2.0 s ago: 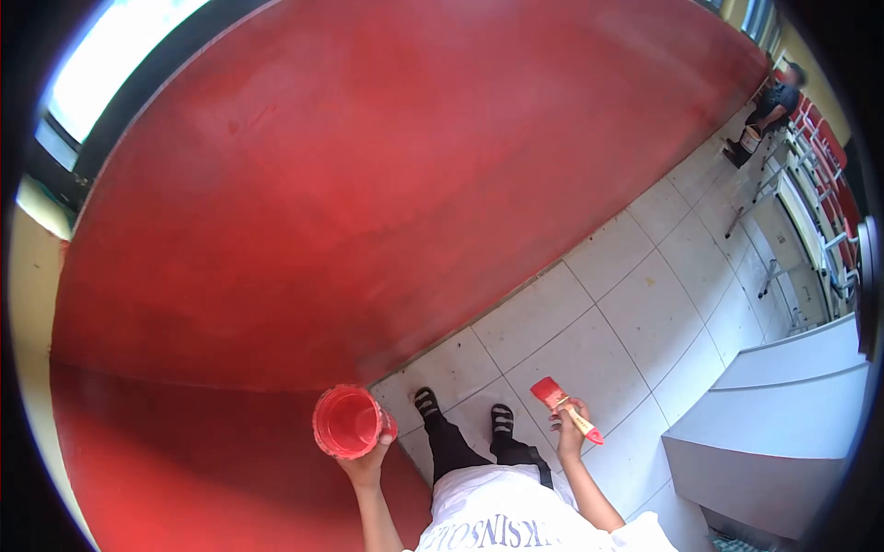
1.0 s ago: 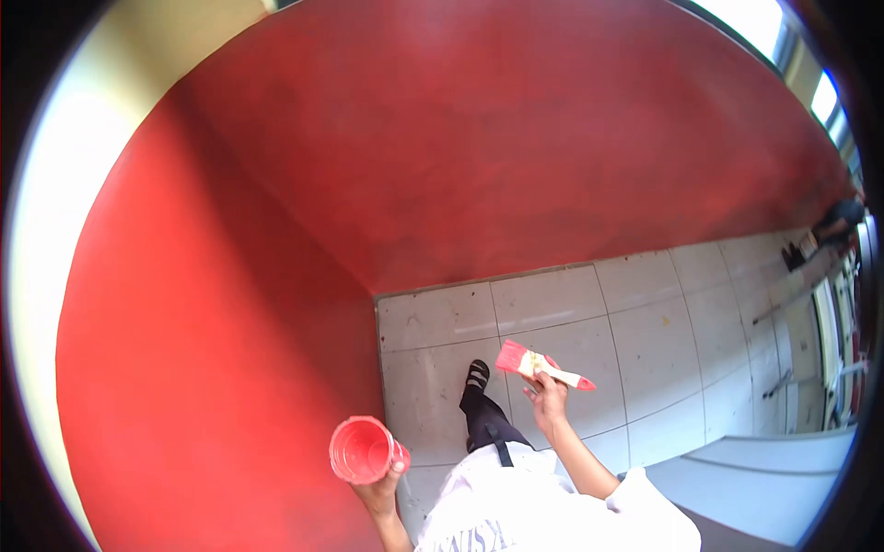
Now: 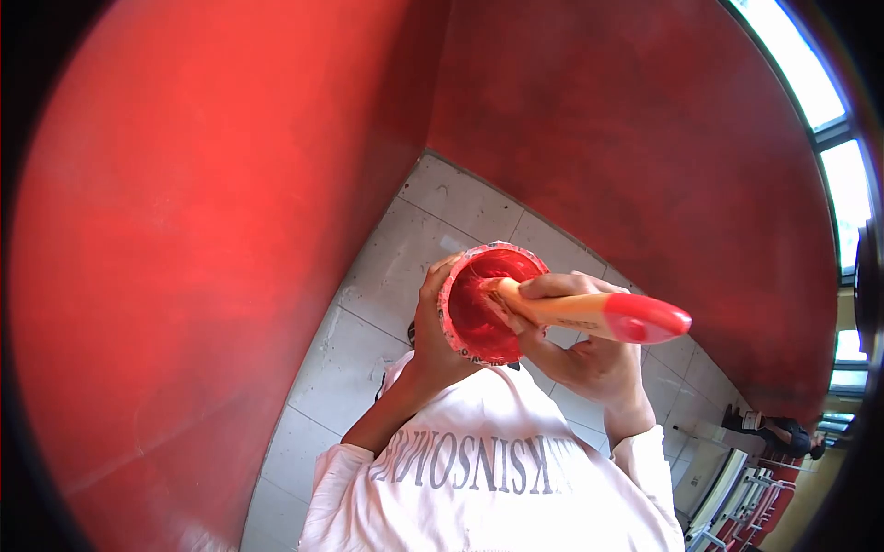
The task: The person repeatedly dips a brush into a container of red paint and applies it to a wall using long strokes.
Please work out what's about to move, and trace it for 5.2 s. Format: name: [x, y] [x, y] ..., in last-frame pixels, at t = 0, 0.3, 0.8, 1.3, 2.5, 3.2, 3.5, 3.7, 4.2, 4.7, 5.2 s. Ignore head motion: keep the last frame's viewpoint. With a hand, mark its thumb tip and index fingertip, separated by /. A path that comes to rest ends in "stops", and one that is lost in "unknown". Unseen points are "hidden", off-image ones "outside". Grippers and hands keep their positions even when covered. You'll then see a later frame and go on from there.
cup of red paint: [486, 305] [486, 308] [485, 305] [502, 285] [551, 45] outside outside outside [568, 2] [566, 5] [574, 7]
wooden paintbrush with red tip: [552, 306] [527, 299] [524, 294] [595, 244] [667, 78] [712, 20] [714, 9] [713, 9] [716, 13] [710, 8] [694, 19]
left hand: [522, 344]/[460, 261] [519, 344]/[461, 263] [518, 339]/[464, 257] [541, 312]/[505, 250] [562, 72]/[551, 38] [584, 11]/outside [576, 14]/outside [575, 15]/outside [574, 18]/outside [572, 20]/[568, 4] [579, 21]/[577, 6]
right hand: [518, 322]/[522, 289] [504, 319]/[502, 292] [514, 315]/[513, 288] [585, 254]/[591, 218] [674, 81]/[671, 75] [705, 18]/[715, 21] [711, 6]/[717, 12] [710, 7]/[717, 13] [713, 10]/[719, 16] [707, 5]/[712, 9] [692, 17]/[695, 20]

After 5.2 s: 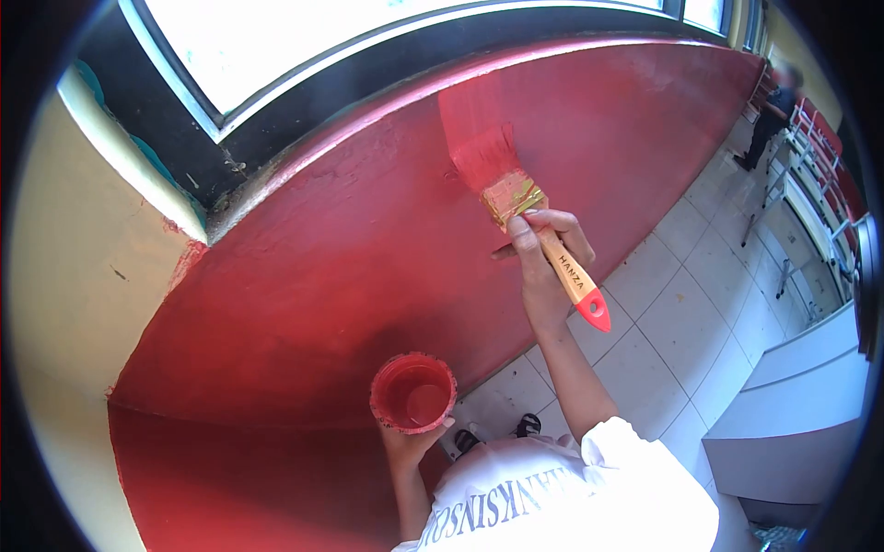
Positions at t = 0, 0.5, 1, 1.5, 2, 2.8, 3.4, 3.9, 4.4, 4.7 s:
cup of red paint: [413, 393] [412, 392] [411, 396] [411, 393] [414, 396] [418, 397] [421, 393] [425, 389] [425, 386] [435, 384]
wooden paintbrush with red tip: [525, 221] [513, 296] [511, 323] [590, 186] [532, 165] [517, 251] [528, 318] [581, 140] [540, 254] [534, 289]
left hand: [452, 421]/[403, 372] [453, 419]/[398, 374] [454, 422]/[402, 375] [454, 417]/[401, 371] [458, 422]/[404, 375] [459, 422]/[409, 377] [460, 419]/[410, 375] [468, 413]/[417, 368] [464, 409]/[414, 367] [475, 410]/[425, 367]
right hand: [518, 220]/[525, 217] [503, 301]/[508, 295] [504, 331]/[509, 328] [585, 193]/[592, 183] [510, 169]/[528, 161] [506, 255]/[512, 251] [520, 324]/[525, 319] [568, 135]/[583, 128] [529, 256]/[536, 251] [525, 292]/[530, 289]

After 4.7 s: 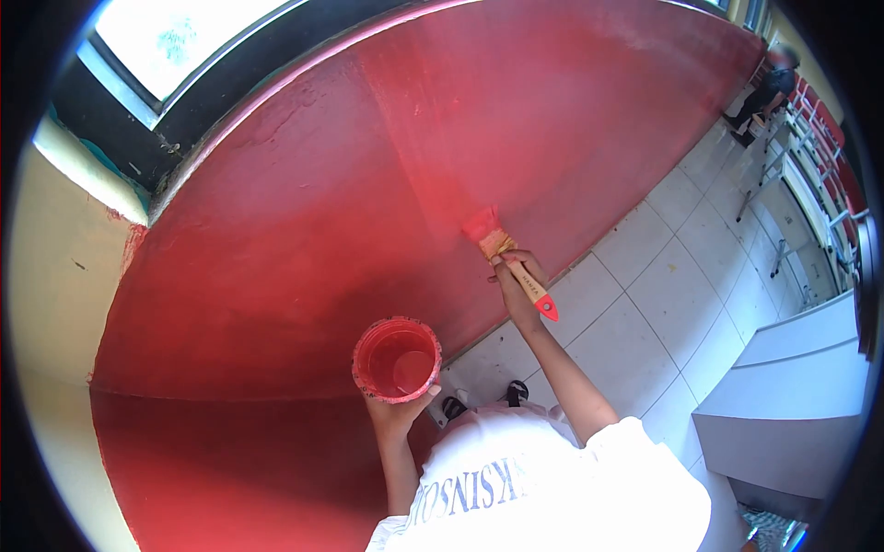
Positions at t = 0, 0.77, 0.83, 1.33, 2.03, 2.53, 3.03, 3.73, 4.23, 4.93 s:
wooden paintbrush with red tip: [506, 257] [569, 74] [556, 70] [515, 257] [507, 130] [496, 281] [502, 135] [484, 233] [485, 278] [540, 150]
left hand: [437, 388]/[387, 342] [439, 390]/[387, 340] [440, 391]/[387, 341] [443, 390]/[393, 341] [444, 396]/[394, 345] [435, 398]/[389, 349] [434, 399]/[386, 346] [420, 393]/[378, 347] stops
right hand: [496, 260]/[502, 256] [563, 76]/[572, 70] [545, 67]/[554, 63] [509, 260]/[512, 258] [491, 130]/[505, 122] [489, 283]/[493, 281] [482, 139]/[503, 129] [473, 238]/[479, 233] [475, 282]/[480, 278] [534, 153]/[542, 146]

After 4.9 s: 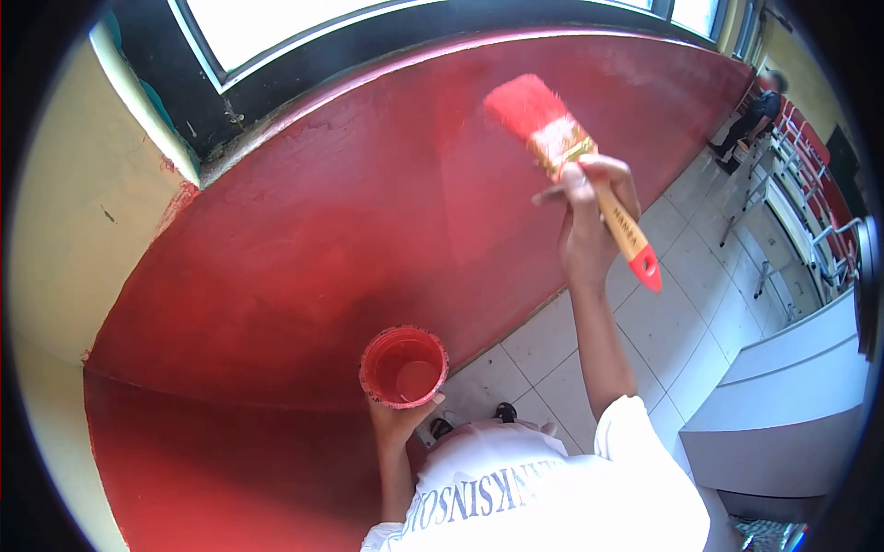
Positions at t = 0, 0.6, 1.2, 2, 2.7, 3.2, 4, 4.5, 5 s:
cup of red paint: [403, 367] [402, 363] [404, 361] [404, 368] [419, 373] [438, 388] [440, 391] [444, 370] [423, 361]
wooden paintbrush with red tip: [576, 167] [513, 288] [528, 134] [490, 302] [507, 319] [427, 382] [436, 381] [478, 322] [522, 256]
left hand: [440, 395]/[395, 348] [440, 392]/[392, 345] [442, 389]/[396, 340] [439, 397]/[395, 355] [457, 395]/[397, 351] [473, 403]/[411, 363] [479, 406]/[417, 366] [476, 388]/[411, 352] [461, 378]/[398, 345]
right hand: [572, 168]/[577, 164] [509, 293]/[511, 291] [519, 133]/[528, 124] [483, 307]/[488, 305] [501, 337]/[505, 294] [432, 397]/[417, 386] [454, 396]/[433, 384] [480, 332]/[467, 309] [521, 269]/[529, 241]

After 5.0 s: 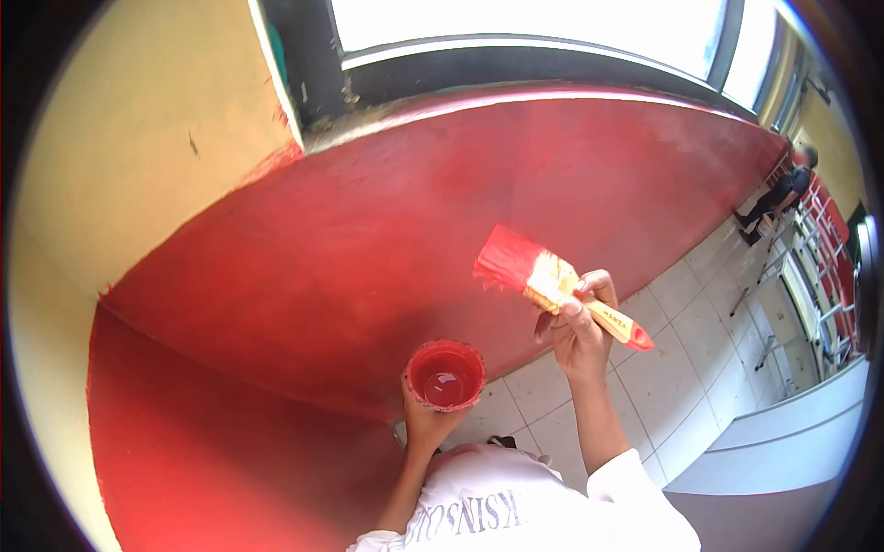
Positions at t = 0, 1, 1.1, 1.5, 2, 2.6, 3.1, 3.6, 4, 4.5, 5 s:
cup of red paint: [445, 375] [397, 380] [395, 380] [396, 374] [398, 349] [398, 377] [397, 377] [398, 374] [399, 377] stops
wooden paintbrush with red tip: [566, 293] [534, 208] [530, 208] [516, 262] [498, 299] [562, 271] [545, 198] [523, 241] [508, 293] [495, 331] [565, 288]
left hand: [477, 397]/[424, 356] [437, 399]/[381, 361] [433, 399]/[382, 363] [438, 394]/[383, 355] [440, 371]/[383, 332] [433, 394]/[386, 358] [436, 395]/[386, 360] [436, 394]/[385, 356] [432, 394]/[385, 361] [436, 398]/[388, 367] [440, 399]/[390, 363]
right hand: [564, 303]/[574, 281] [519, 214]/[532, 210] [514, 218]/[527, 213] [500, 270]/[514, 260] [485, 305]/[496, 298] [549, 280]/[564, 274] [531, 209]/[546, 201] [511, 247]/[521, 242] [496, 300]/[506, 294] [485, 336]/[492, 331] [552, 294]/[566, 290]

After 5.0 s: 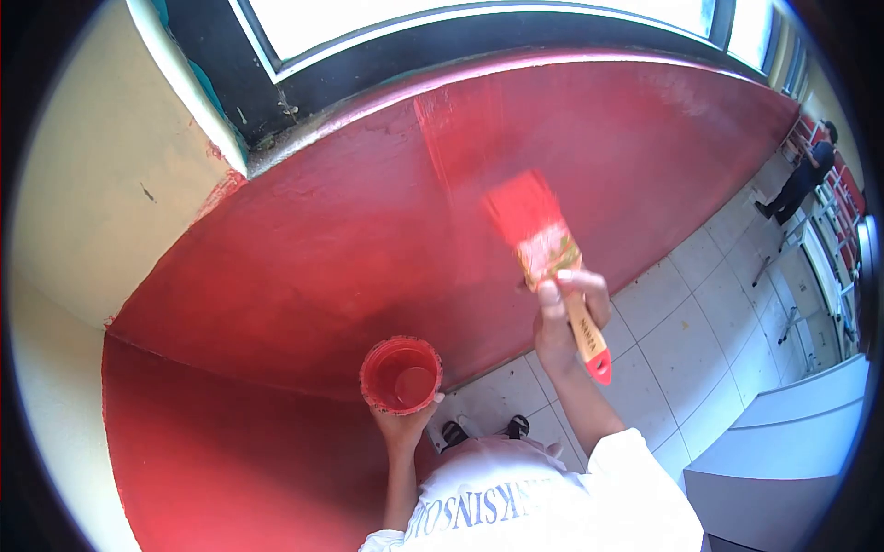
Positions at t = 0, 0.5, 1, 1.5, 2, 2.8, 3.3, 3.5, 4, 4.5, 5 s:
cup of red paint: [401, 375] [402, 379] [404, 374] [406, 369] [405, 375] [407, 376] [420, 379] [424, 380] [424, 380] [407, 415] [486, 437]
wooden paintbrush with red tip: [558, 276] [525, 192] [507, 285] [502, 317] [587, 275] [527, 257] [520, 312] [532, 332] [593, 230] [452, 390] [516, 409]
left hand: [439, 392]/[387, 357] [444, 395]/[387, 359] [442, 390]/[388, 358] [445, 387]/[388, 354] [442, 393]/[395, 359] [445, 393]/[392, 360] [458, 397]/[407, 362] [463, 399]/[410, 363] [460, 400]/[409, 363] [450, 418]/[386, 390] [524, 434]/[468, 418]
right hand: [544, 283]/[559, 277] [506, 208]/[521, 198] [496, 294]/[505, 287] [492, 322]/[499, 317] [568, 283]/[587, 273] [516, 262]/[525, 257] [511, 316]/[515, 311] [526, 336]/[530, 333] [580, 244]/[597, 232] [443, 404]/[440, 377] [516, 424]/[502, 406]

